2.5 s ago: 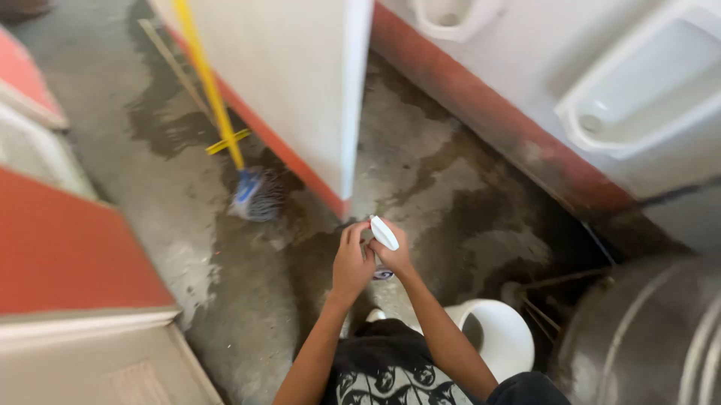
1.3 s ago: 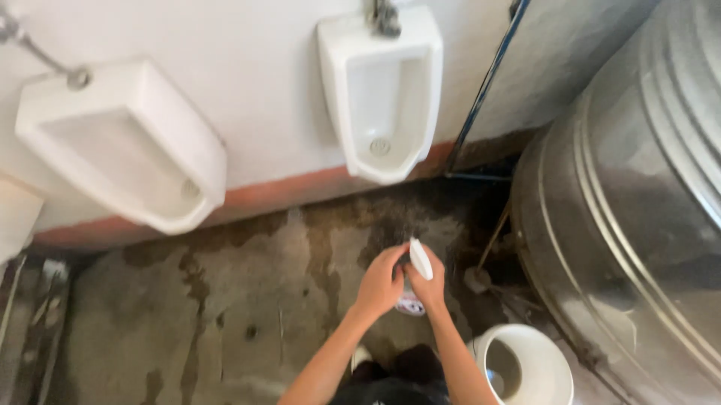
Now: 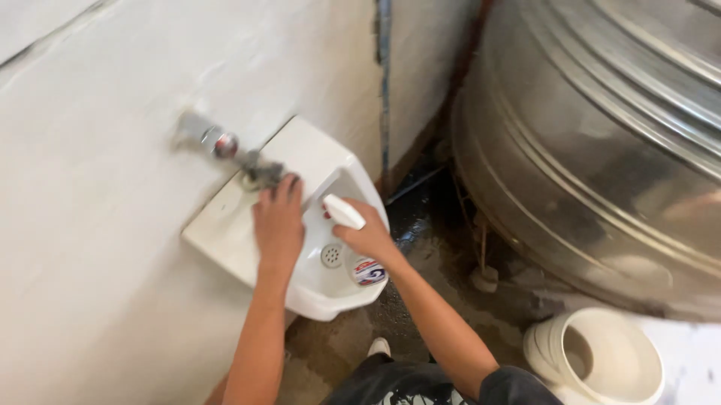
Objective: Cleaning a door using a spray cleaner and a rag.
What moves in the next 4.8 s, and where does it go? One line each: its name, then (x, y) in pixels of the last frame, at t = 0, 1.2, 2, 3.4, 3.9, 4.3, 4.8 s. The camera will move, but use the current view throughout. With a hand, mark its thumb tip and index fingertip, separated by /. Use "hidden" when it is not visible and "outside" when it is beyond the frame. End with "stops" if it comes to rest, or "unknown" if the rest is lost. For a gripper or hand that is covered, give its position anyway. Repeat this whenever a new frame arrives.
clear spray bottle with white head and red trigger: (358, 242) (447, 269) outside outside outside hidden hidden
gray striped rag: (266, 175) (431, 242) outside outside outside outside outside
left hand: (293, 213)/(302, 183) (457, 220)/(462, 213) outside outside outside outside unknown
right hand: (338, 232)/(326, 208) (450, 252)/(463, 239) outside outside unknown

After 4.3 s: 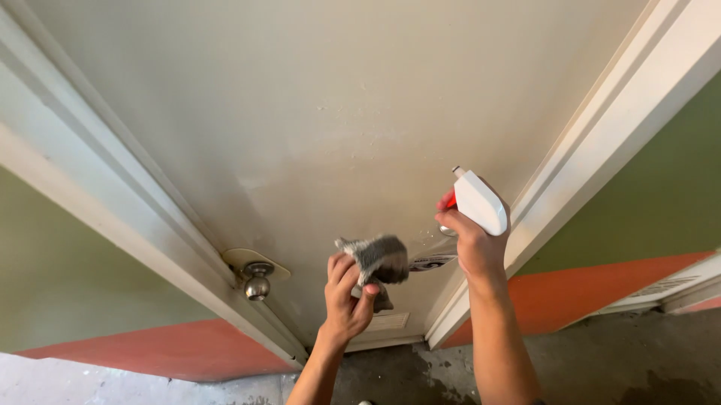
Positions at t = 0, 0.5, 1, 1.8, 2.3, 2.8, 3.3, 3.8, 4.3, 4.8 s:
clear spray bottle with white head and red trigger: (456, 225) (490, 186) (507, 183) (516, 183) (520, 197) (531, 199) (530, 203) (524, 203) (508, 205) (482, 216)
gray striped rag: (377, 264) (351, 153) (443, 156) (441, 159) (421, 81) (426, 103) (442, 135) (474, 146) (392, 99) (367, 149)
left hand: (379, 279)/(373, 261) (374, 166)/(364, 150) (463, 168)/(457, 152) (459, 172)/(452, 157) (447, 82)/(437, 73) (437, 91)/(437, 68) (458, 131)/(456, 100) (478, 138)/(493, 110) (380, 80)/(384, 40) (358, 139)/(384, 118)
right hand: (446, 213)/(449, 194) (482, 172)/(480, 137) (502, 174)/(496, 142) (511, 172)/(506, 139) (514, 185)/(510, 153) (523, 187)/(516, 162) (521, 190)/(517, 160) (519, 190)/(515, 159) (497, 191)/(497, 158) (479, 202)/(481, 171)

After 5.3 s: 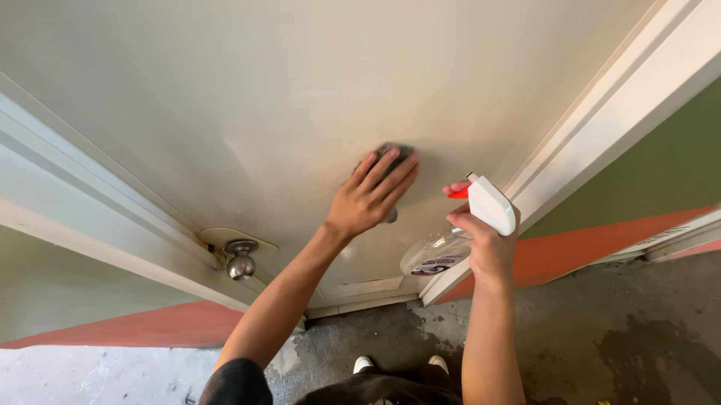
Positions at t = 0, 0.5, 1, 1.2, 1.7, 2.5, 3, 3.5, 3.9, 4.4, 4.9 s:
clear spray bottle with white head and red trigger: (461, 233) (508, 221) (545, 212) (555, 211) (601, 197) (621, 214) (665, 216) (706, 228) (708, 223) outside outside
gray striped rag: (389, 174) (421, 100) (466, 86) (512, 90) (535, 80) (646, 80) outside (686, 152) outside outside outside
left hand: (391, 182)/(412, 163) (417, 75)/(454, 23) (468, 69)/(503, 18) (520, 80)/(568, 35) (536, 54)/(581, 3) (639, 70)/(695, 19) (716, 58)/outside (690, 155)/outside outside outside outside
right hand: (460, 215)/(460, 182) (505, 205)/(502, 173) (543, 194)/(541, 157) (553, 193)/(550, 158) (606, 175)/(612, 150) (623, 197)/(639, 160) (664, 199)/(683, 164) (709, 211)/outside (709, 209)/outside (720, 202)/outside outside

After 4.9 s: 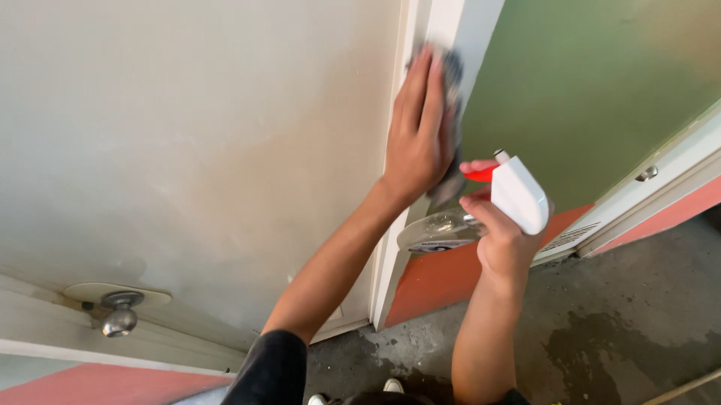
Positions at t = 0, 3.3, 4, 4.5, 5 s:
clear spray bottle with white head and red trigger: (475, 216) (418, 230) (393, 229) (339, 210) (320, 226)
gray striped rag: (445, 118) (298, 110) (232, 110) (264, 153) (237, 97)
left hand: (448, 101)/(435, 65) (304, 120)/(325, 88) (228, 106)/(249, 67) (267, 162)/(284, 134) (228, 122)/(240, 81)
right hand: (472, 202)/(482, 164) (414, 215)/(418, 184) (387, 213)/(388, 175) (334, 196)/(326, 156) (314, 208)/(304, 173)

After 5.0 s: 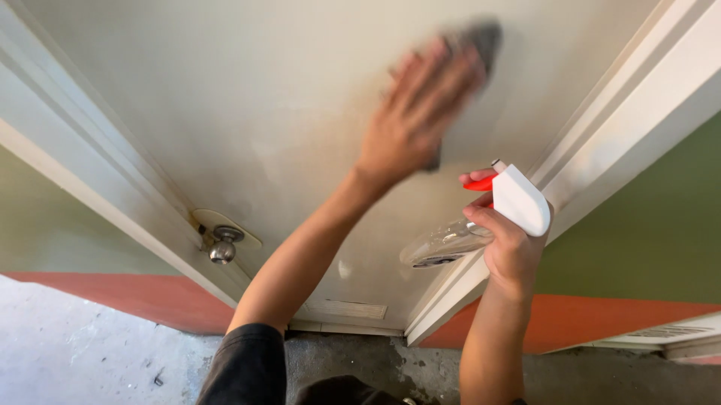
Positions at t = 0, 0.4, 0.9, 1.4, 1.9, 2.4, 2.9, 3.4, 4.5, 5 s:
clear spray bottle with white head and red trigger: (478, 226) (503, 229) (480, 225) (411, 210) (329, 206) (308, 198) (303, 192) (306, 196) (415, 227) (471, 214)
gray striped rag: (451, 84) (297, 88) (326, 136) (347, 129) (215, 54) (80, 70) (138, 144) (156, 158) (354, 119) (327, 94)
left hand: (427, 104)/(464, 71) (283, 65)/(286, 18) (315, 138)/(333, 107) (338, 138)/(357, 112) (227, 87)/(228, 35) (95, 84)/(61, 37) (159, 146)/(120, 125) (172, 164)/(144, 145) (355, 144)/(377, 120) (402, 82)/(429, 40)
right hand: (478, 208)/(481, 172) (503, 212)/(503, 180) (479, 208)/(482, 167) (410, 200)/(411, 167) (332, 196)/(335, 154) (302, 187)/(302, 152) (298, 182)/(296, 145) (303, 185)/(300, 150) (413, 210)/(426, 169) (470, 195)/(490, 142)

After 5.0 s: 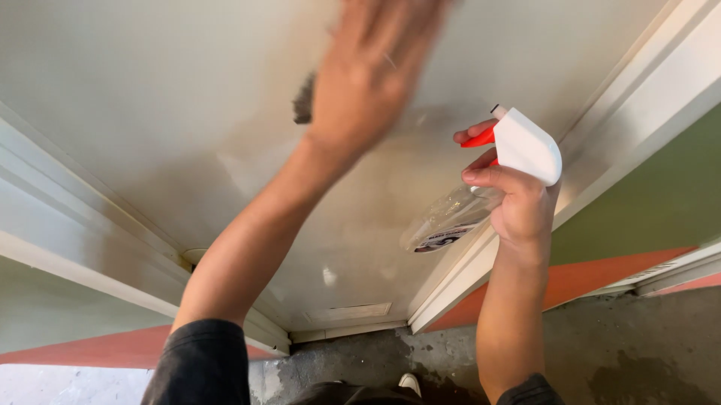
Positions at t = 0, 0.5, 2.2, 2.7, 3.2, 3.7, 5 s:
clear spray bottle with white head and red trigger: (484, 191) (516, 181) (463, 152) (452, 167) (403, 159) (370, 156) (349, 117)
gray striped rag: (315, 88) (344, 80) hidden (222, 42) (177, 95) (208, 104) (200, 27)
left hand: (394, 63)/(419, 13) (448, 42)/outside unknown
right hand: (481, 171)/(493, 114) (511, 149)/(530, 101) (463, 126)/(477, 69) (452, 147)/(453, 88) (401, 135)/(395, 78) (360, 125)/(353, 59) (341, 79)/outside

